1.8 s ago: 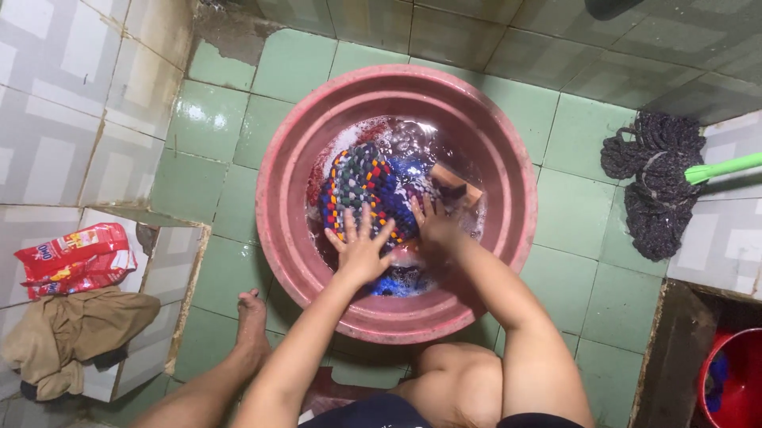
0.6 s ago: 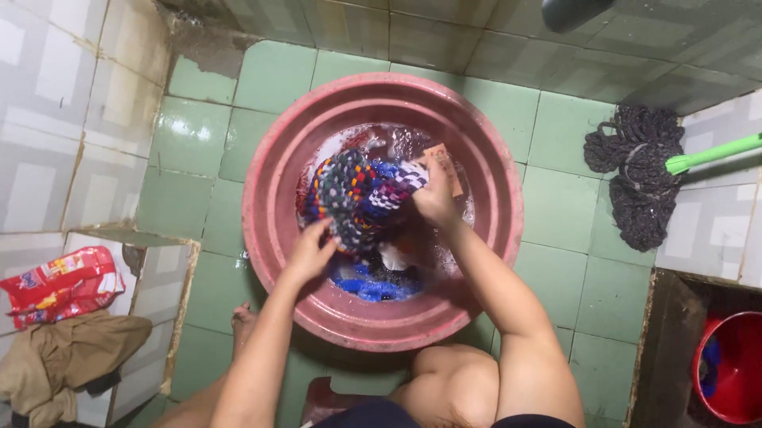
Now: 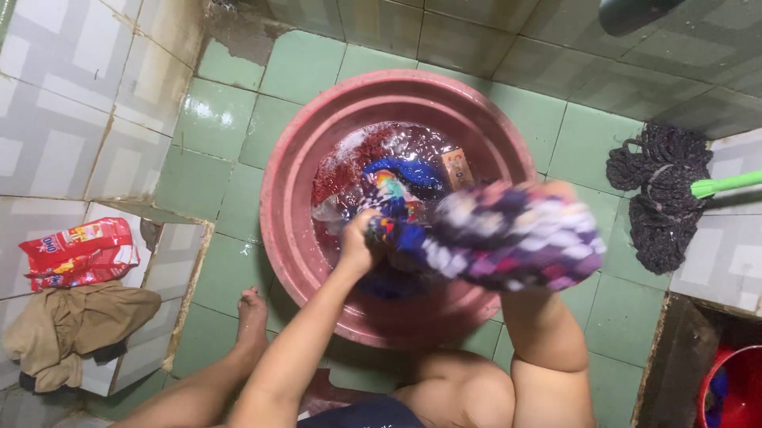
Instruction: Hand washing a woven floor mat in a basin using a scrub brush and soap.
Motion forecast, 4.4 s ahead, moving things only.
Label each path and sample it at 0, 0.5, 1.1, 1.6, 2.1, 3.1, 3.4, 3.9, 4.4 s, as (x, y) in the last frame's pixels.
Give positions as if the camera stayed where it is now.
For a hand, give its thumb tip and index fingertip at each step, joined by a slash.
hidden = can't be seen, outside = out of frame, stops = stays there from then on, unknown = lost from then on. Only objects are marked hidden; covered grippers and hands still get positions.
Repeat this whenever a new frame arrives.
multicolored woven floor mat: (482, 238) (407, 200) (416, 253) (440, 249) (408, 218) (393, 185) (389, 194) (391, 204) (406, 194)
left hand: (385, 231)/(382, 218) (389, 286)/(377, 257) (398, 260)/(410, 226) (335, 241)/(336, 219) (340, 229)/(328, 220) (364, 219)/(375, 209) (372, 215)/(374, 215) (347, 214)/(345, 213) (289, 217)/(274, 223)
right hand: (546, 180)/(518, 150) (523, 165)/(489, 156) (448, 266)/(444, 245) (570, 249)/(557, 232) (484, 209)/(477, 187) (415, 219)/(406, 177) (420, 209)/(407, 176) (451, 188)/(451, 170) (528, 171)/(550, 142)

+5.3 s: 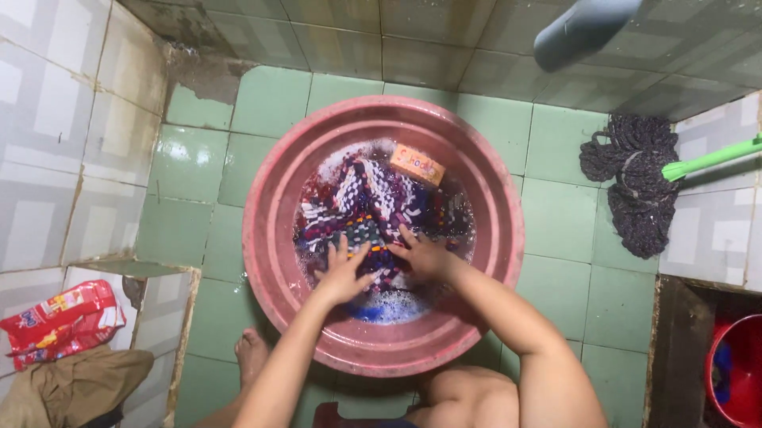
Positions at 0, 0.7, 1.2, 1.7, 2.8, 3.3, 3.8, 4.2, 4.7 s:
multicolored woven floor mat: (371, 220) (364, 210) (358, 226) (357, 238) (364, 245) (360, 241) (366, 237) (362, 221) (368, 219)
left hand: (375, 279)/(367, 242) (368, 287)/(373, 246) (365, 303)/(368, 267) (321, 324)/(320, 316) (375, 318)/(380, 282) (373, 315)/(377, 280) (365, 295)/(346, 255) (349, 276)/(345, 251) (344, 251)/(340, 236)
right hand: (405, 284)/(388, 247) (408, 262)/(389, 237) (413, 260)/(402, 237) (409, 257)/(413, 251) unknown

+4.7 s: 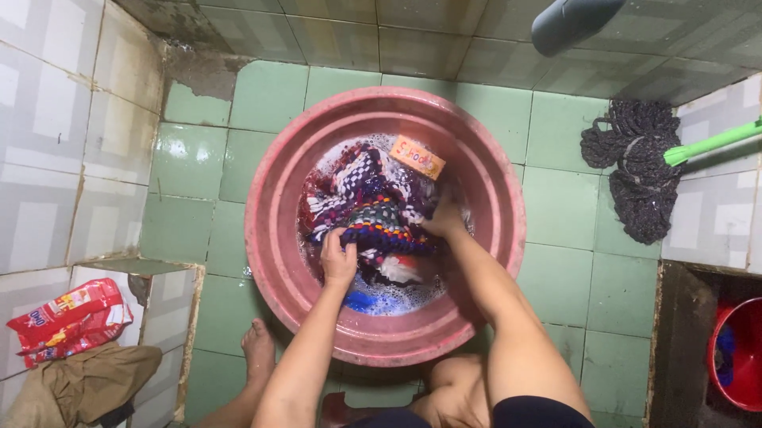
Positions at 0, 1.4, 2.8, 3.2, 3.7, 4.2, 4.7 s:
multicolored woven floor mat: (371, 212) (381, 229) (394, 263) (396, 252) (388, 259) (383, 261) (405, 282)
left hand: (349, 244)/(344, 230) (392, 260)/(382, 234) (405, 282)/(389, 253) (398, 299)/(397, 250) (399, 281)/(389, 253) (366, 272)/(354, 261) (375, 303)/(367, 272)
right hand: (421, 225)/(442, 188) (414, 223)/(431, 198) (416, 301)/(414, 235) (396, 274)/(403, 238) (385, 285)/(393, 265) (415, 235)/(421, 210) (484, 274)/(463, 257)

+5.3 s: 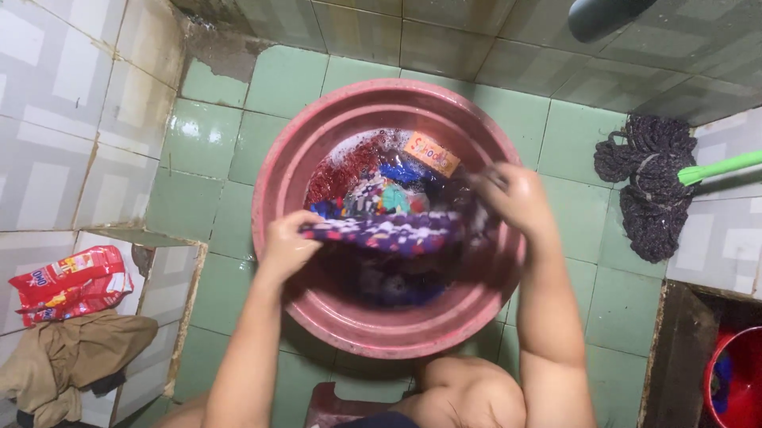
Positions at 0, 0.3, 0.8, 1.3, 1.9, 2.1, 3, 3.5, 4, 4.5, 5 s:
multicolored woven floor mat: (393, 235) (383, 233) (381, 223) (372, 224) (392, 231) (391, 225) (381, 240) (370, 235) stops
orange scrub brush: (431, 153) (431, 153) (431, 144) (403, 247) (409, 268) (415, 251) (410, 185) (409, 184) (413, 197) (415, 190) (418, 181)
left hand: (326, 236)/(323, 222) (356, 252)/(350, 238) (332, 255)/(327, 240) (325, 247)/(322, 247) (355, 247)/(358, 252) (369, 257)/(367, 252) (326, 231)/(341, 236) (303, 229)/(327, 229) (286, 228)/(304, 228) (285, 235)/(308, 236) (284, 239)/(307, 238)
right hand: (479, 185)/(483, 183) (434, 188)/(436, 165) (434, 166)/(445, 144) (420, 263)/(402, 237) (417, 286)/(405, 248) (423, 265)/(418, 242) (405, 200)/(388, 186) (412, 197)/(393, 182) (407, 208)/(395, 185) (417, 202)/(408, 184) (415, 189)/(404, 177)

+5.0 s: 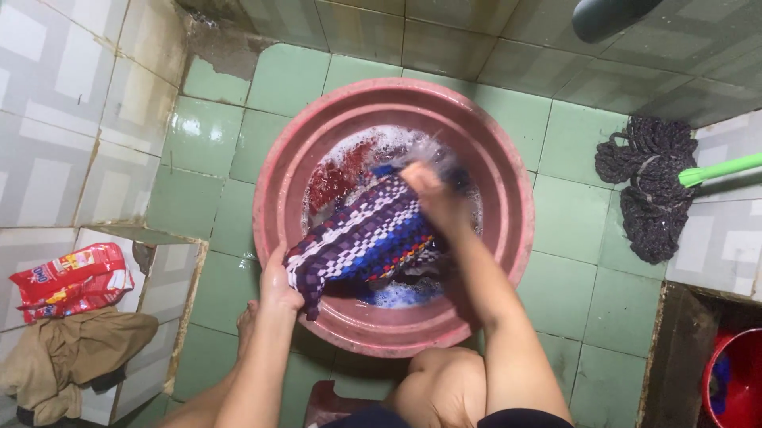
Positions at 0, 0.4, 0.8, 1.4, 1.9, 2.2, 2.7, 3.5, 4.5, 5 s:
multicolored woven floor mat: (367, 232) (382, 224) (386, 222) (380, 229) (397, 252) (390, 272) (390, 272) (388, 248) (386, 230) (428, 226)
orange scrub brush: (421, 181) (354, 222) (337, 248) (363, 218) (369, 259) (396, 269) (416, 220) (480, 235) (495, 251) (501, 244)
left hand: (286, 237)/(309, 237) (295, 233)/(315, 231) (297, 229)/(315, 226) (290, 240)/(306, 238) (401, 333)/(403, 327) (361, 354)/(361, 345) (315, 232)/(310, 192) (318, 232)/(322, 227) (328, 205)/(330, 199) (403, 185)/(415, 186)
right hand: (417, 188)/(407, 177) (376, 230)/(351, 208) (359, 253)/(348, 224) (380, 223)/(352, 211) (390, 255)/(371, 252) (401, 277)/(403, 268) (449, 262)/(414, 182) (478, 269)/(500, 235) (481, 268)/(511, 257) (487, 262)/(517, 251)

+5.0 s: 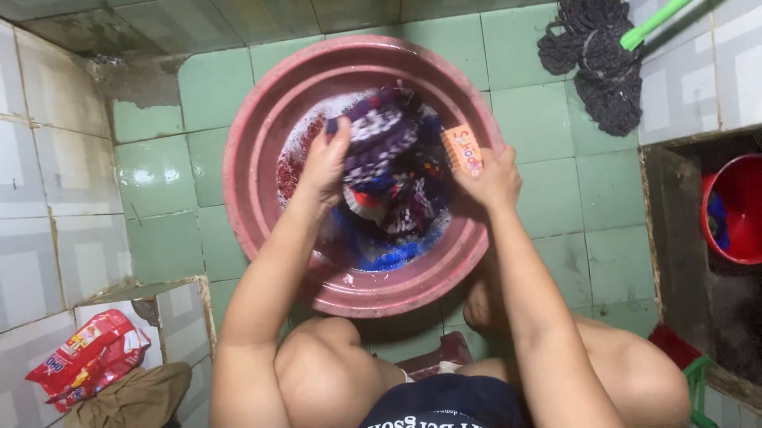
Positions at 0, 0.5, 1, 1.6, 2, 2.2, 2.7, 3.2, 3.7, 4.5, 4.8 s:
multicolored woven floor mat: (383, 152) (358, 185) (344, 199) (366, 193) (348, 195) (365, 181) (367, 180) (373, 186) (356, 201) (393, 191) (393, 191)
orange scrub brush: (463, 151) (461, 159) (371, 187) (333, 149) (425, 153) (284, 204) (300, 188) (321, 168) (361, 166) (362, 211) (354, 201)
left hand: (344, 120)/(357, 120) (308, 197)/(297, 180) (289, 216)/(294, 207) (284, 206)/(297, 197) (264, 207)/(291, 199) (268, 211)/(293, 207) (270, 210)/(295, 205) (274, 208)/(299, 204) (266, 212)/(284, 209) (362, 251)/(366, 236) (321, 222)/(290, 173)
right hand: (456, 173)/(480, 153) (452, 181)/(476, 162) (373, 203)/(388, 185) (332, 172)/(327, 158) (410, 165)/(403, 137) (304, 207)/(297, 181) (319, 212)/(312, 190) (338, 190)/(337, 171) (368, 176)/(354, 154) (367, 223)/(368, 207) (376, 224)/(343, 174)

